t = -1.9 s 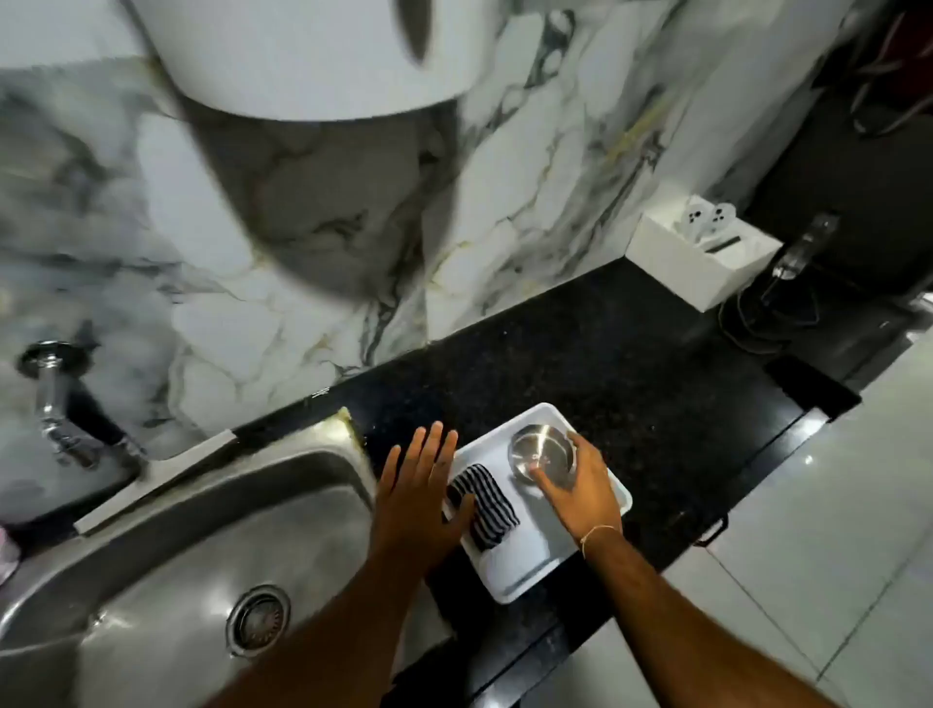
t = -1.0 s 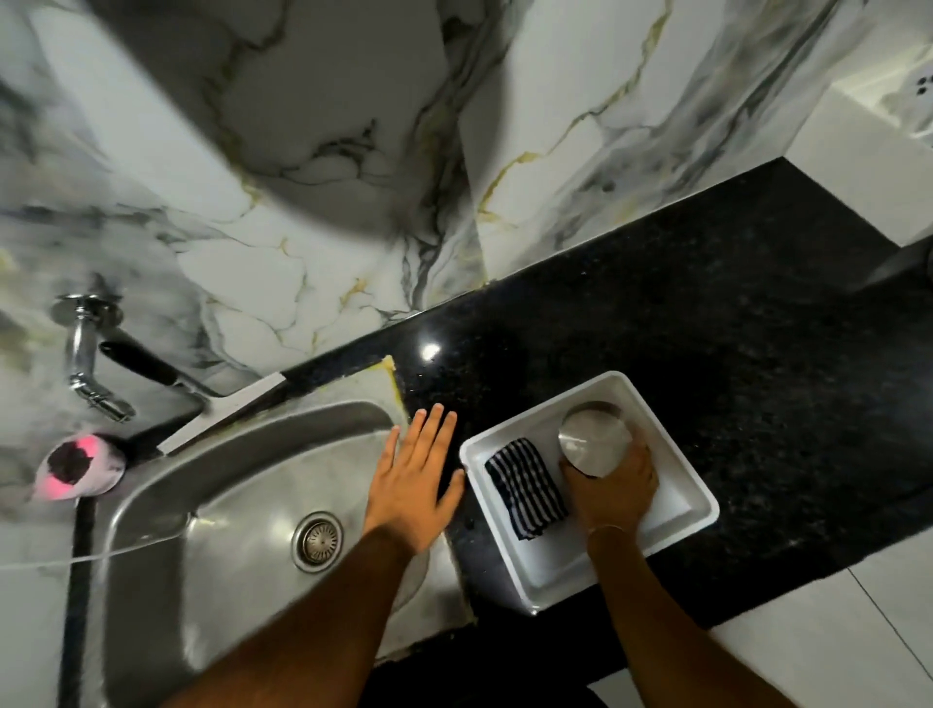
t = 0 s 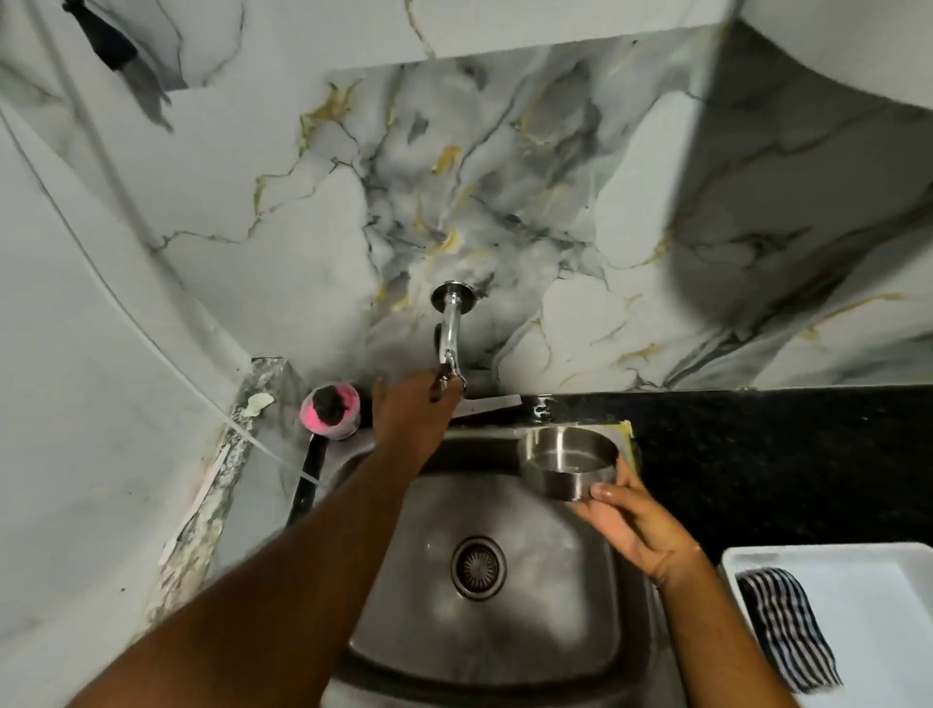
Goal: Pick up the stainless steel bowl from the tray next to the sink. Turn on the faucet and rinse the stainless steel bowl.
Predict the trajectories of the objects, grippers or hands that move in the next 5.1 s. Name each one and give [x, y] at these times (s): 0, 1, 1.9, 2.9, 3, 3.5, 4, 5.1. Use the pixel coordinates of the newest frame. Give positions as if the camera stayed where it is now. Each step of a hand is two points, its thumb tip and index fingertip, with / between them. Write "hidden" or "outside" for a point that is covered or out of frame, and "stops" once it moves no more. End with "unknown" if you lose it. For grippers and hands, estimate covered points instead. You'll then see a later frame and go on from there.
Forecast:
stainless steel bowl: [567, 461] [475, 425] [460, 424] [450, 462] [451, 465] [489, 460] [486, 445] [467, 433]
left hand: [458, 376]/[451, 387] [469, 375]/[440, 411] [462, 383]/[456, 393] [464, 381]/[455, 387] [464, 381]/[454, 388] [464, 382]/[447, 393] [465, 382]/[461, 384] [473, 378]/[450, 390]
right hand: [581, 501]/[575, 442] [486, 408]/[455, 408] [485, 397]/[445, 415] [476, 434]/[442, 449] [473, 435]/[441, 450] [516, 438]/[484, 443] [509, 422]/[480, 432] [491, 410]/[459, 412]

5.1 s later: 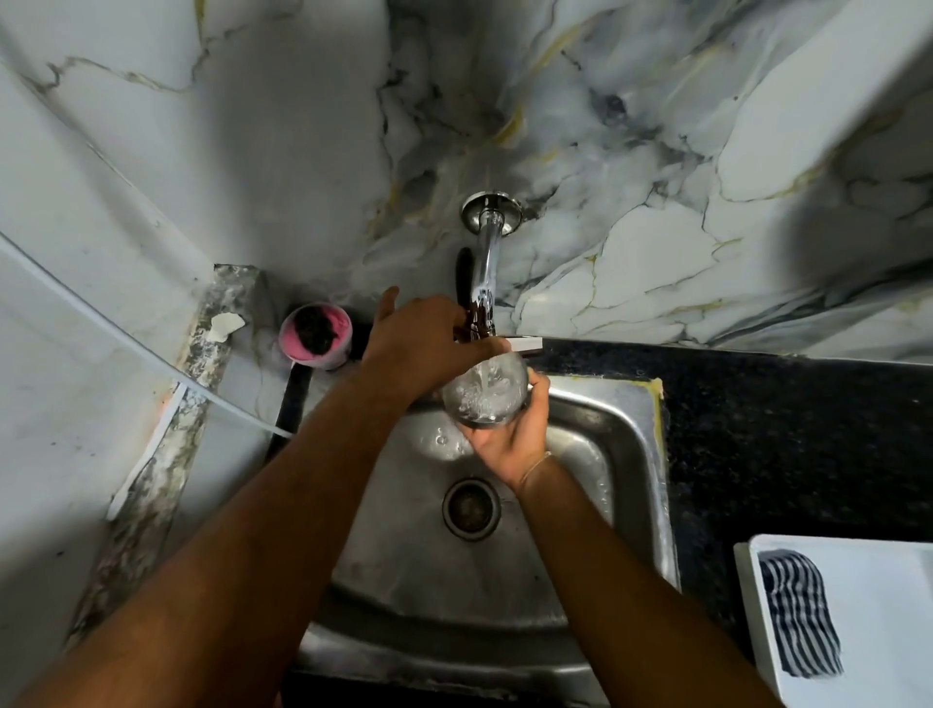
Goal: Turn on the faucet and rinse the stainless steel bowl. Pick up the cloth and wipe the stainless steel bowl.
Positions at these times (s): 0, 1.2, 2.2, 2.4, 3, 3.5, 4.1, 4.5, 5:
stainless steel bowl: [485, 387] [516, 408] [528, 436] [547, 452] [573, 483] [594, 486] [596, 485] [532, 464] [529, 432]
black and white striped cloth: [799, 613] [799, 613] [799, 613] [799, 613] [799, 613] [799, 613] [699, 495] [543, 491] [539, 443]
left hand: [511, 331]/[473, 338] [515, 334]/[463, 345] [477, 395]/[520, 416] [531, 416]/[563, 431] [595, 479]/[580, 439] [620, 480]/[602, 443] [585, 444]/[615, 454] [508, 426]/[559, 440] [512, 388]/[569, 398]
right hand: [518, 364]/[475, 358] [532, 383]/[507, 389] [582, 408]/[545, 422] [611, 422]/[583, 447] [866, 588]/[853, 588] [805, 596]/[817, 591] [676, 502]/[696, 474] [563, 513]/[531, 471] [532, 410]/[532, 416]

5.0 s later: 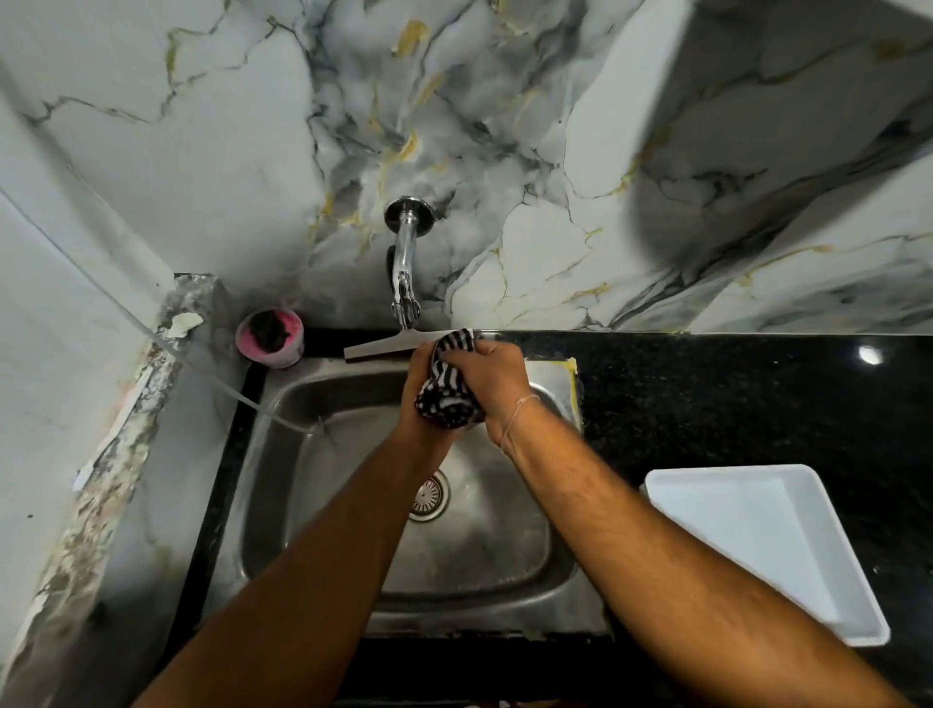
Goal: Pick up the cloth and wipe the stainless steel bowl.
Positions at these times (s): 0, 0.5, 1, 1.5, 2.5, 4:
stainless steel bowl: [446, 382] [460, 387] [468, 384] [471, 397] [451, 361] [498, 345]
black and white striped cloth: [449, 382] [480, 395] [475, 378] [489, 409] [486, 376] [556, 346]
left hand: [431, 348]/[475, 351] [436, 342]/[480, 359] [449, 331]/[484, 352] [472, 342]/[501, 379] [426, 323]/[472, 328] [456, 335]/[461, 330]
right hand: [444, 359]/[443, 362] [509, 415]/[478, 410] [500, 370]/[484, 344] [498, 426]/[493, 406] [481, 391]/[493, 358] [532, 361]/[558, 339]

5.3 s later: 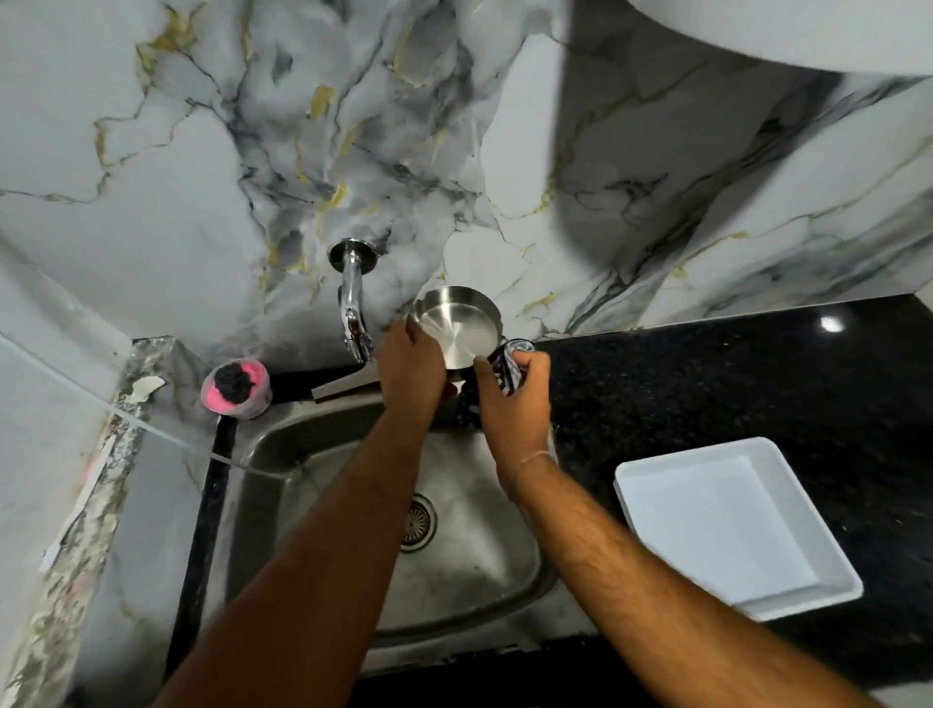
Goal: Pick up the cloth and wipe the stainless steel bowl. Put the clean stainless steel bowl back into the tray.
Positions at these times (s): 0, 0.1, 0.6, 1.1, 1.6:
stainless steel bowl: [456, 327] [452, 332] [573, 418] [700, 459] [744, 508]
black and white striped cloth: [507, 371] [509, 387] [701, 480] [663, 549] [659, 524]
left hand: [410, 326]/[423, 329] [414, 335]/[427, 335] [543, 421]/[549, 429] [674, 473]/[668, 464] [720, 502]/[688, 487]
right hand: [482, 363]/[502, 362] [510, 380]/[524, 367] [703, 479]/[702, 456] [677, 536]/[671, 539] [785, 560]/[785, 564]

